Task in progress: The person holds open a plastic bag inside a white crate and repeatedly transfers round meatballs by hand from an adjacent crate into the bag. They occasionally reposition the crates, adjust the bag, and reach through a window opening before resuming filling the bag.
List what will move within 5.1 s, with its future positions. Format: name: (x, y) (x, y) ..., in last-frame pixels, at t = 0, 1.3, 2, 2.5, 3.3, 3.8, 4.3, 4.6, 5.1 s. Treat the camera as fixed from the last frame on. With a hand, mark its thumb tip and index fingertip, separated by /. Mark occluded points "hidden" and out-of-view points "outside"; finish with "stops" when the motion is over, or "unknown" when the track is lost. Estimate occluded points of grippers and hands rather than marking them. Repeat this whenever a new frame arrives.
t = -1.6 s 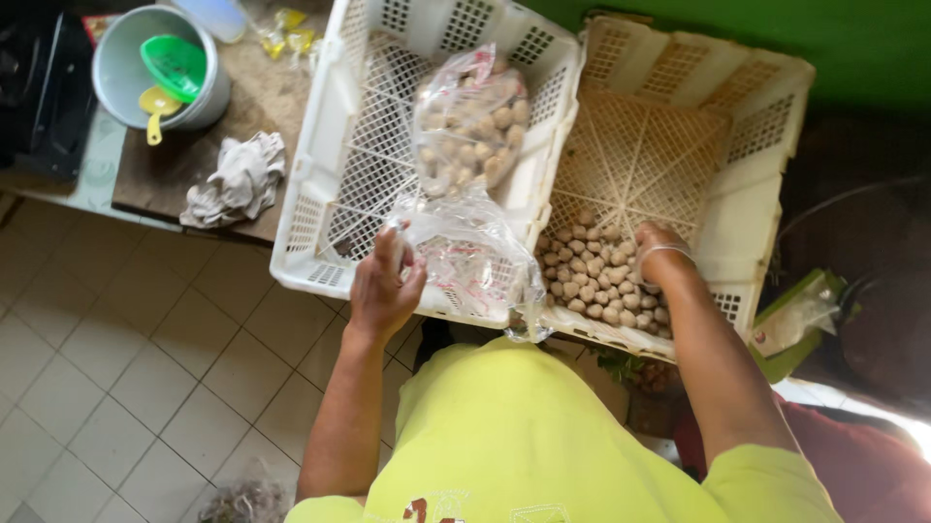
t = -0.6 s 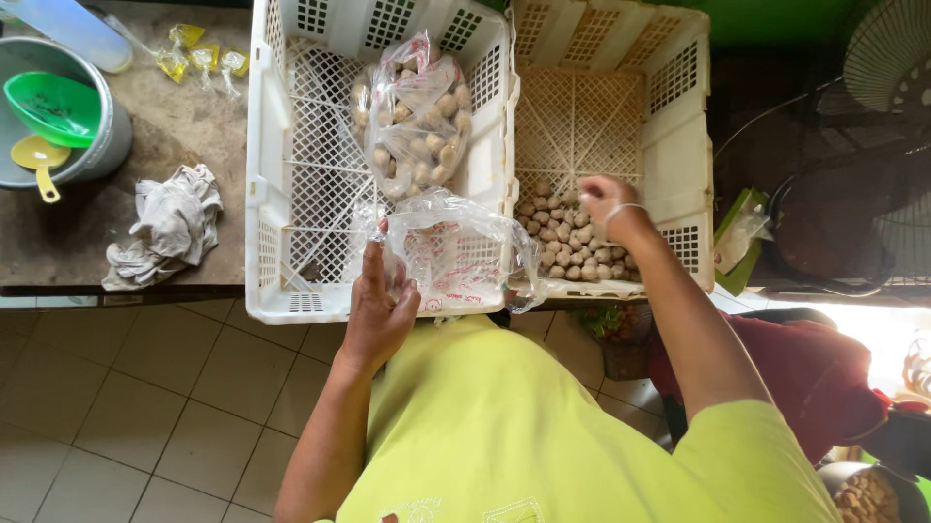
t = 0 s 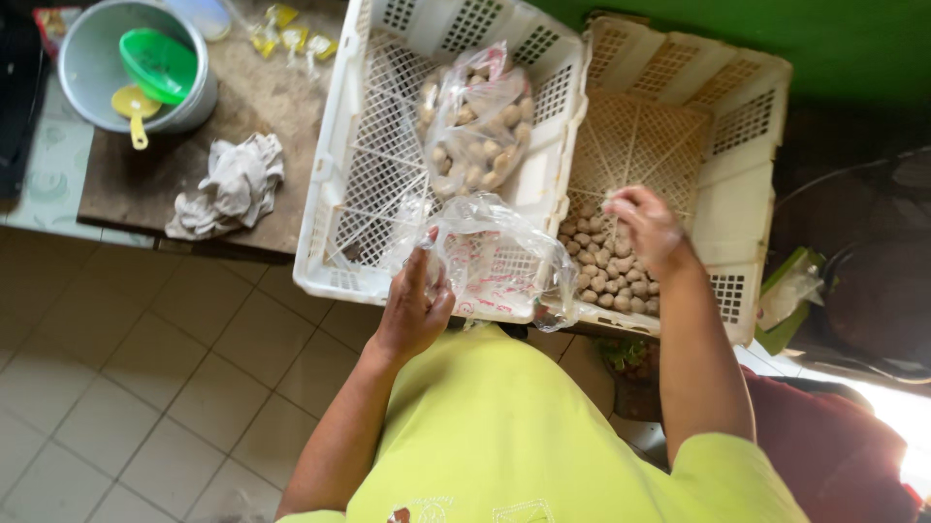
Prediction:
open clear plastic bag with red print: (492, 261) (492, 257) (475, 262) (481, 264) (495, 262) (492, 262) (480, 260) stops
left hand: (446, 288)/(429, 226) (441, 286)/(423, 227) (425, 293)/(394, 238) (424, 280)/(424, 226) (443, 282)/(443, 226) (437, 279)/(432, 233) (423, 270)/(412, 222) (421, 270)/(409, 227) (422, 273)/(409, 229)
right hand: (604, 202)/(602, 206) (581, 257)/(578, 242) (612, 315)/(591, 254) (579, 285)/(563, 257) (581, 296)/(587, 256) (610, 299)/(608, 278) (592, 270)/(601, 242) (564, 223)/(564, 185) (565, 295)/(546, 279)

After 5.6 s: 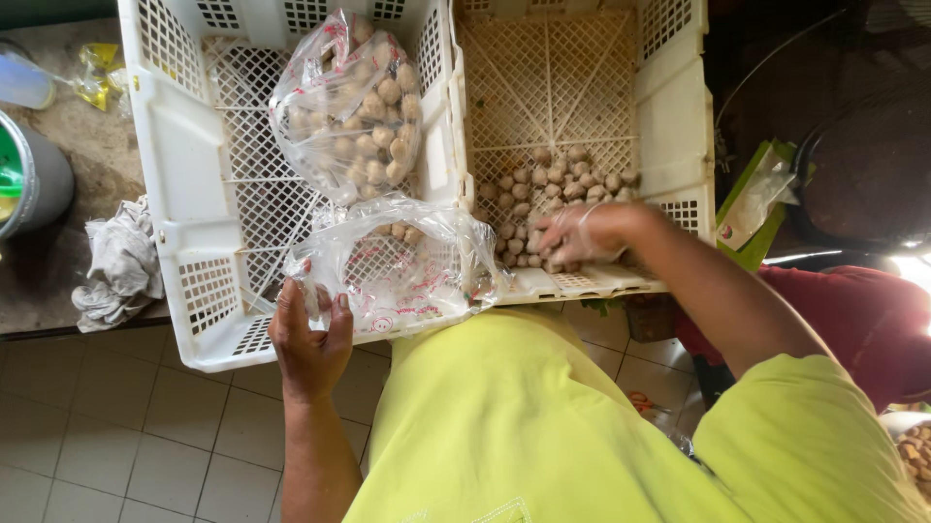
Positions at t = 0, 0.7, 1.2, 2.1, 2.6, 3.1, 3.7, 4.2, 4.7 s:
left hand: (339, 298)/(301, 269) (338, 297)/(304, 263) (330, 299)/(291, 270) (365, 301)/(340, 247) (367, 312)/(347, 249) (355, 299)/(334, 255) (358, 383)/(341, 373) (378, 415)/(390, 410) (355, 417)/(363, 405)
right hand: (556, 256)/(535, 250) (562, 208)/(549, 181) (563, 182)/(556, 155) (668, 218)/(673, 216) (652, 211)/(658, 211) (623, 219)/(628, 214) (627, 329)/(623, 323) (586, 381)/(582, 376) (699, 297)/(697, 291)

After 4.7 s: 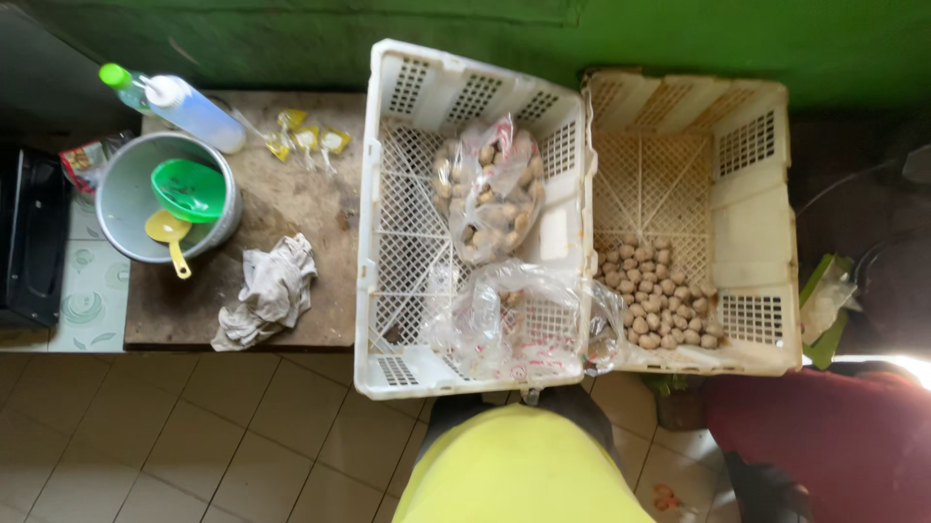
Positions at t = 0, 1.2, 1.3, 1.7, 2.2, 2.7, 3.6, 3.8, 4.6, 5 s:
left hand: (424, 473)/(429, 461) (530, 354)/(519, 317) (522, 343)/(470, 289) (480, 314)/(463, 301) (497, 330)/(485, 302) (487, 338)/(492, 310) (478, 341)/(477, 312) (477, 339)/(476, 311) (483, 340)/(485, 311) (496, 342)/(498, 314)
right hand: (769, 391)/(765, 385) (684, 288)/(677, 269) (659, 264)/(652, 246) (654, 239)/(646, 232) (571, 355)/(555, 326) (684, 280)/(673, 258) (624, 248)/(620, 232) (635, 256)/(618, 238) (636, 248)/(633, 224) (644, 252)/(642, 241)

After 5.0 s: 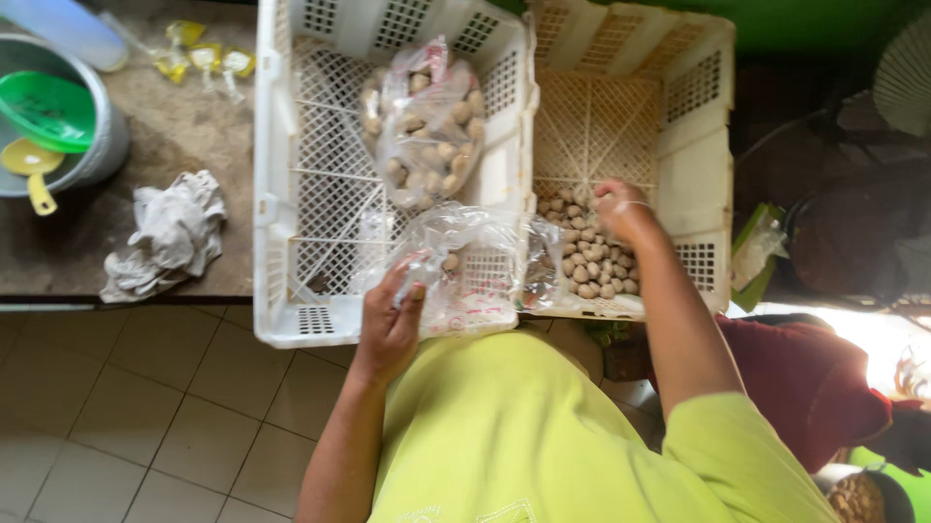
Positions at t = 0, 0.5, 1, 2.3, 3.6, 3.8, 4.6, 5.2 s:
left hand: (422, 283)/(427, 254) (444, 301)/(433, 259) (407, 292)/(394, 254) (422, 280)/(408, 254) (420, 289)/(408, 259) (421, 289)/(409, 261) (428, 286)/(414, 262) (430, 284)/(413, 261)
right hand: (587, 197)/(586, 186) (467, 303)/(453, 274) (651, 287)/(655, 272) (538, 265)/(521, 240) (547, 172)/(540, 155) (568, 202)/(547, 186) (548, 178)/(542, 159) (560, 208)/(548, 200)

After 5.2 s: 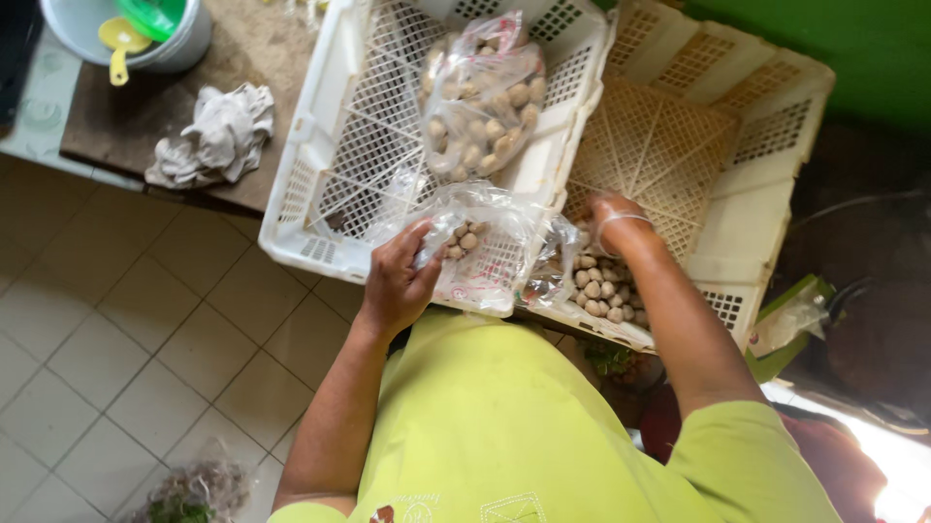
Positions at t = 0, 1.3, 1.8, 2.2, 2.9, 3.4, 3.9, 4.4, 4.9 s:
left hand: (441, 252)/(431, 225) (445, 251)/(434, 215) (437, 252)/(427, 221) (437, 250)/(429, 218) (433, 252)/(424, 221) (436, 256)/(431, 221) (450, 245)/(446, 207) (446, 253)/(456, 217) (447, 245)/(459, 208)
right hand: (599, 223)/(589, 212) (543, 285)/(528, 267) (619, 228)/(607, 209) (631, 234)/(618, 222) (602, 201)/(598, 184) (614, 246)/(597, 228) (572, 274)/(571, 254) (611, 219)/(615, 204) (578, 225)/(577, 217)

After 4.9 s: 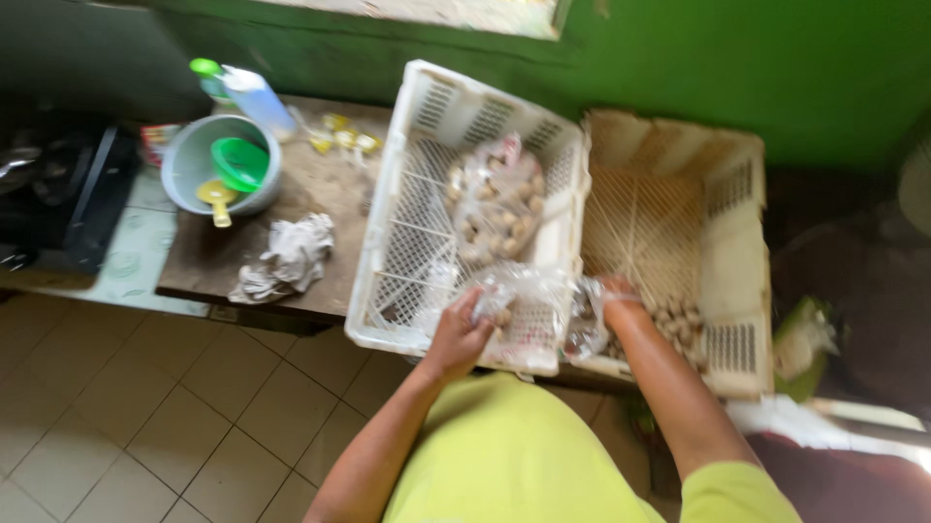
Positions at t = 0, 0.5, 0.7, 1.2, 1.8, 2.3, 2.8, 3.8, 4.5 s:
left hand: (490, 320)/(494, 289) (491, 316)/(481, 285) (485, 323)/(484, 291) (482, 329)/(485, 299) (483, 333)/(485, 302) (486, 334)/(491, 304) (496, 329)/(497, 305) (493, 332)/(493, 308) (474, 340)/(472, 315)
right hand: (591, 291)/(588, 284) (614, 284)/(608, 277) (566, 326)/(554, 307) (609, 300)/(601, 293) (586, 300)/(576, 280) (593, 298)/(591, 288) (578, 316)/(571, 292) (562, 342)/(552, 314) (607, 367)/(602, 326)

